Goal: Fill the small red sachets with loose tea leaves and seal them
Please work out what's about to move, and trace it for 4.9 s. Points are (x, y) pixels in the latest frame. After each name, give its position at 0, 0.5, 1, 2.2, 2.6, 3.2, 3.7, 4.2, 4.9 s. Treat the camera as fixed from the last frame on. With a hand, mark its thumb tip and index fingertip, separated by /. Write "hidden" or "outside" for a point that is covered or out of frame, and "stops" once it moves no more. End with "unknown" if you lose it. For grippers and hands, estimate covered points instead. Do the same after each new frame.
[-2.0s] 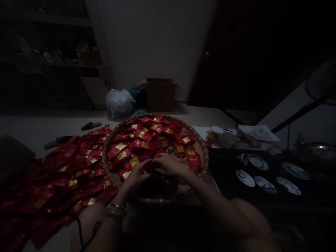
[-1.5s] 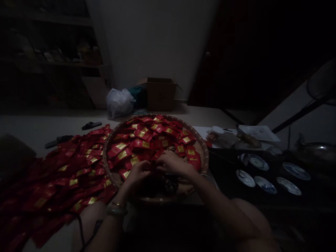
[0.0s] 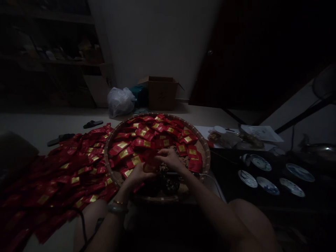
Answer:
red sachet with gold label: (151, 170) (150, 173) (152, 171) (153, 169) (154, 175) (151, 174) (155, 178) (152, 173) (151, 165)
left hand: (157, 175)/(156, 169) (155, 172)/(157, 166) (158, 178)/(157, 174) (160, 176)/(158, 170) (154, 162)/(155, 165) (150, 159)/(150, 164) (156, 164)/(156, 163) (152, 160)/(152, 158) (158, 166)/(157, 163)
right hand: (153, 158)/(153, 157) (154, 176)/(150, 165) (159, 174)/(159, 170) (152, 169)/(149, 167) (156, 164)/(155, 162) (154, 160)/(158, 159) (154, 162)/(155, 160) (153, 161)/(155, 160) (155, 161)/(156, 152)

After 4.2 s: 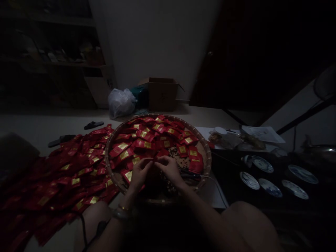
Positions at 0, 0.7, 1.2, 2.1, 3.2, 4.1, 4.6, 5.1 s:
red sachet with gold label: (153, 175) (152, 167) (156, 174) (153, 169) (158, 169) (158, 172) (157, 175) (156, 177)
black handheld heat sealer: (190, 175) (190, 175) (190, 175) (180, 171) (172, 156) (170, 161) (168, 162) (167, 162)
left hand: (153, 162)/(153, 159) (159, 168)/(158, 165) (162, 179)/(161, 177) (162, 173)/(160, 170) (162, 185)/(161, 178) (163, 186)/(163, 179) unknown
right hand: (155, 163)/(156, 162) (156, 163)/(157, 153) (154, 165)/(153, 164) (179, 177)/(175, 165) (168, 161)/(165, 154) (166, 165)/(163, 162) (165, 166)/(163, 163) (164, 167)/(160, 164)

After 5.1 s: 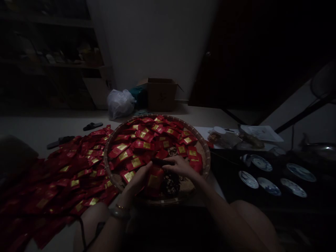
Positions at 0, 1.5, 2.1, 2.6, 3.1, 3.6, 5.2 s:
red sachet with gold label: (155, 178) (130, 160) (144, 167) hidden hidden hidden hidden
black handheld heat sealer: (166, 162) (182, 173) stops
red sachet with gold label: hidden (164, 144) (170, 141) (157, 161) (158, 163) (186, 153) (179, 159)
left hand: (158, 165)/(161, 168) (119, 151)/(125, 160) (133, 154)/(131, 148) (156, 166)/(158, 166) (157, 167)/(159, 158) (164, 155)/(164, 143) (163, 174)/(170, 176)
right hand: (163, 167)/(159, 164) (165, 147)/(163, 141) (170, 143)/(171, 133) (160, 162)/(158, 150) (165, 160)/(163, 161) (190, 155)/(186, 155) (154, 195)/(161, 201)

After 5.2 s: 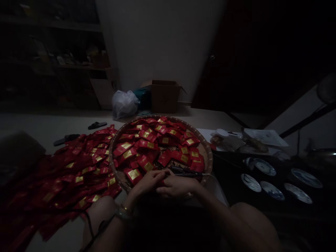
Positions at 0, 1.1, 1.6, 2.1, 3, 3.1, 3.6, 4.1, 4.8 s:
red sachet with gold label: hidden hidden (133, 166) (138, 167) (147, 167) (150, 167) (154, 164) (151, 161) (152, 164)
right hand: (156, 192)/(163, 198) (154, 148)/(151, 147) (138, 176)/(137, 174) (139, 166)/(137, 161) (160, 186)/(155, 178) (162, 182)/(159, 175) (166, 161)/(167, 155) (156, 156)/(158, 150) (157, 164)/(151, 157)

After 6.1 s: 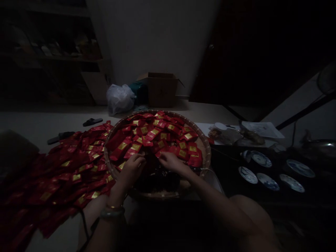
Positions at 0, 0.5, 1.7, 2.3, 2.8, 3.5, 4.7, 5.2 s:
red sachet with gold label: (150, 163) (149, 162) (153, 160) (155, 162) (155, 165) (157, 159) (156, 169) (155, 168)
right hand: (159, 158)/(156, 159) (156, 188)/(148, 184) (155, 153)/(154, 154) (155, 151)/(163, 157) (155, 156)/(154, 157) (154, 161)/(156, 151) (160, 166)/(159, 166) (157, 167)/(158, 166)

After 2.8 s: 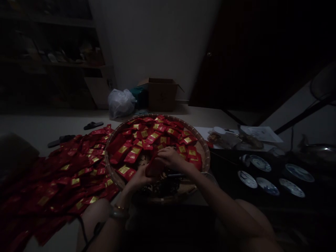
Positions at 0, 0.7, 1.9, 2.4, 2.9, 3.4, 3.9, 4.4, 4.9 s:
black handheld heat sealer: (175, 174) (175, 174) (175, 174) (175, 174) (175, 174) (175, 174) (176, 166) (167, 163) (169, 159)
red sachet with gold label: (155, 168) (157, 162) (156, 172) (155, 171) (159, 174) (156, 170) (154, 169) (158, 173) (160, 171)
left hand: (159, 180)/(158, 170) (155, 162)/(156, 161) (158, 177)/(159, 170) (159, 176)/(160, 167) (158, 169)/(161, 169) (164, 179)/(160, 170) (164, 175)/(160, 170) (165, 183)/(164, 174) (166, 180)/(165, 171)
right hand: (155, 160)/(155, 160) (154, 164)/(156, 154) (160, 169)/(159, 169) (157, 170)/(158, 170) (160, 166)/(160, 161) (159, 160)/(160, 164) (177, 172)/(174, 160) (161, 168)/(158, 163) (165, 163)/(162, 158)

